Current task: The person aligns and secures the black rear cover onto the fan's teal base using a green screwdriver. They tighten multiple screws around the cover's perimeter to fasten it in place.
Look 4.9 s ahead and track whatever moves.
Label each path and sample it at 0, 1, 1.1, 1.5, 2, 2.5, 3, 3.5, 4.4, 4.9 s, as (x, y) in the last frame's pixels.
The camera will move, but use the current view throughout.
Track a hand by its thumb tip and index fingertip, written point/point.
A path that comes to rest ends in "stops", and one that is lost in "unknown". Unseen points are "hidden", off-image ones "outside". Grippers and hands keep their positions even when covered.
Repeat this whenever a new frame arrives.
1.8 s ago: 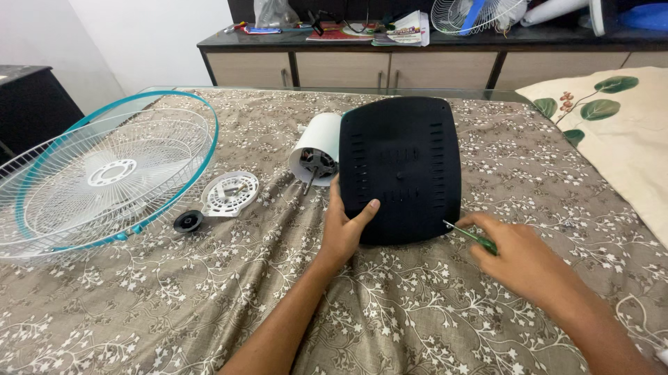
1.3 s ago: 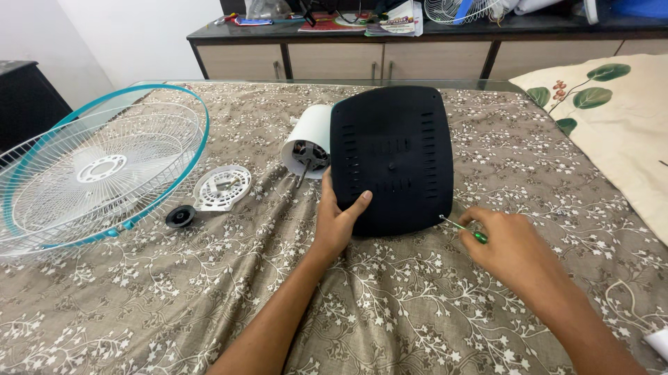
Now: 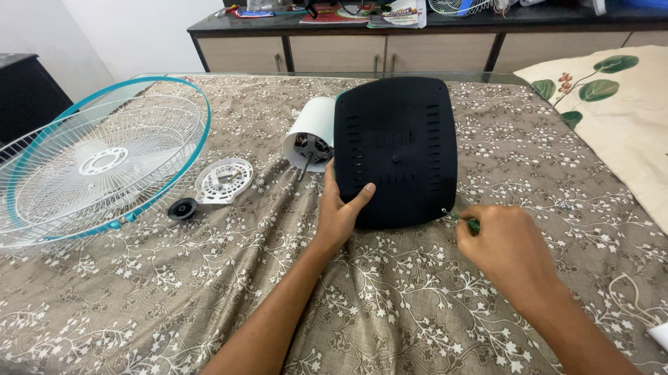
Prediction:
right hand: (466, 227)/(465, 217) (462, 226)/(464, 223) (464, 228)/(466, 229) (468, 236)/(465, 225) (467, 231)/(466, 223) (465, 229)/(468, 225) (461, 231)/(463, 226) (457, 220)/(469, 235) (458, 219)/(471, 233) (467, 234)/(467, 225)

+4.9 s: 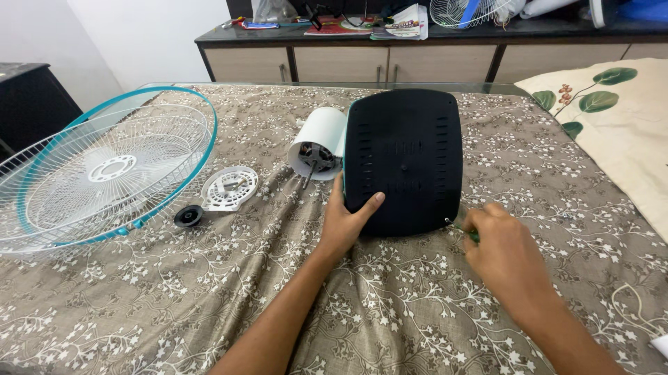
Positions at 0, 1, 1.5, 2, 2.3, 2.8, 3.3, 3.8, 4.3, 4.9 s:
teal fan base with black cover: (402, 162) (403, 162) (404, 163) (403, 162) (403, 162) (405, 162) (415, 163) (402, 161) stops
left hand: (381, 196)/(358, 169) (388, 201)/(373, 177) (389, 202)/(374, 178) (387, 202)/(373, 178) (387, 202)/(372, 180) (390, 203)/(379, 189) (398, 210)/(382, 194) (390, 202)/(377, 189) stops
right hand: (469, 243)/(469, 234) (470, 240)/(471, 232) (461, 230)/(465, 236) (466, 234)/(472, 233) (463, 233)/(467, 232) (460, 232)/(466, 234) (463, 231)/(467, 234) (459, 243)/(464, 233) (458, 232)/(464, 231) (464, 237)/(467, 224)

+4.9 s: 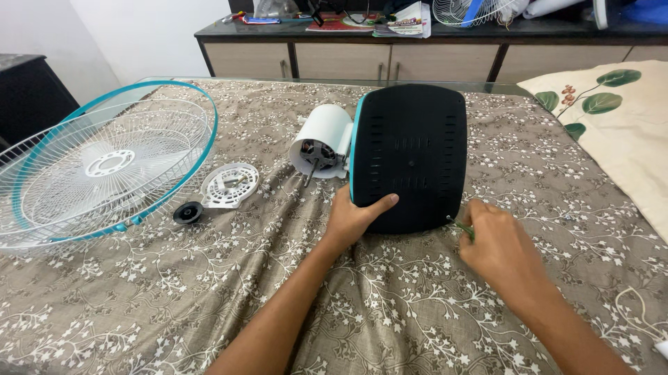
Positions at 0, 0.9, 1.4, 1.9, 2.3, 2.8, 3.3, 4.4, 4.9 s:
green screwdriver: (467, 230) (474, 230) (472, 231) (472, 227) (472, 227) (464, 226) (473, 224) (472, 225) (480, 227)
right hand: (469, 238)/(473, 225) (464, 229)/(469, 232) (468, 236)/(471, 227) (465, 228)/(464, 229) (462, 229)/(470, 226) (463, 232)/(469, 234) (462, 225)/(467, 229) (461, 227)/(465, 231) (475, 233)/(471, 227)

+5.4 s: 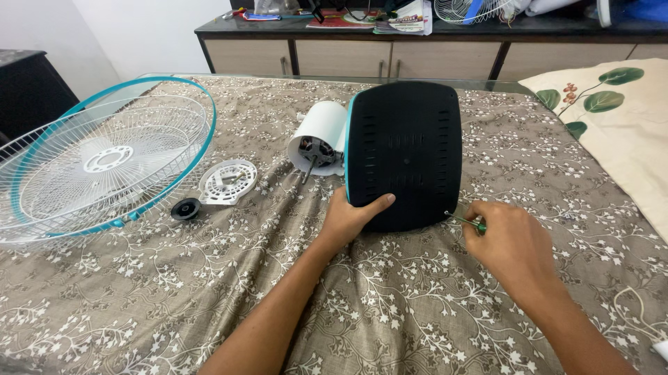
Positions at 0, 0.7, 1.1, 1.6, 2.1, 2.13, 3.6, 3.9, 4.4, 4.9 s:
green screwdriver: (474, 224) (473, 224) (461, 219) (460, 218) (480, 216) (484, 213) (483, 226) (470, 225) (474, 222) (477, 220)
right hand: (476, 226)/(469, 223) (467, 229)/(469, 227) (469, 227)/(465, 226) (462, 222)/(461, 220) (466, 218)/(474, 221) (468, 215)/(478, 219) (468, 227)/(472, 222) (481, 235)/(470, 225) (474, 228)/(465, 221) (469, 225)/(465, 220)

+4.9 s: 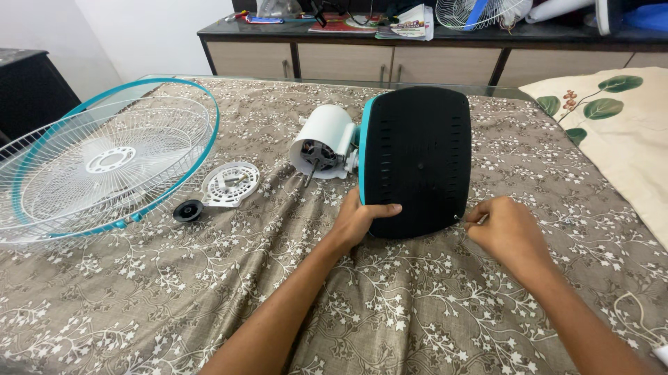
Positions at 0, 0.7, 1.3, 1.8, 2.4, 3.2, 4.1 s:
green screwdriver: (479, 223) (522, 216) (600, 217) (601, 216) (463, 222) (400, 243) (402, 239)
small silver screw: hidden hidden hidden (575, 220) (444, 206) (381, 230) (386, 230)
left hand: (396, 213)/(393, 193) (399, 215)/(383, 194) (396, 209)/(385, 185) (396, 210)/(384, 184) (373, 186)/(363, 177) (379, 185)/(368, 208) (381, 186)/(367, 219)
right hand: (471, 228)/(467, 223) (507, 226)/(517, 218) (585, 225)/(582, 217) (581, 221)/(585, 220) (451, 217)/(446, 206) (388, 241)/(385, 232) (389, 237)/(389, 233)

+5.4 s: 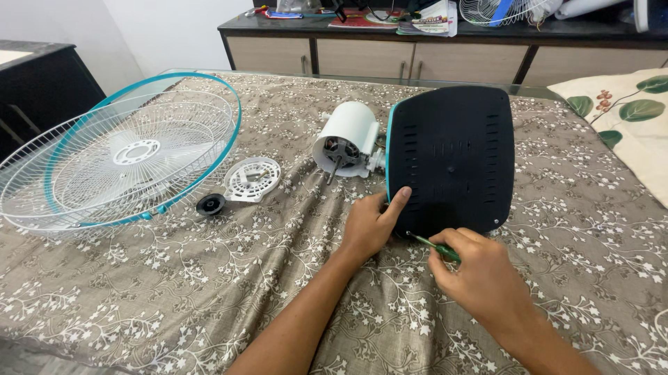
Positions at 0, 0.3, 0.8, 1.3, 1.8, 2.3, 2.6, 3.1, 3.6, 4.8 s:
green screwdriver: (439, 248) (439, 249) (437, 251) (435, 255) (436, 255) (435, 253) (430, 258) (423, 266) (429, 262) (428, 258)
right hand: (432, 253)/(433, 238) (432, 254)/(432, 241) (427, 255)/(431, 240) (428, 254)/(432, 246) (428, 255)/(433, 243) (427, 257)/(431, 244) (426, 265)/(427, 248) (411, 267)/(422, 251) (416, 259)/(431, 256) (424, 267)/(432, 250)

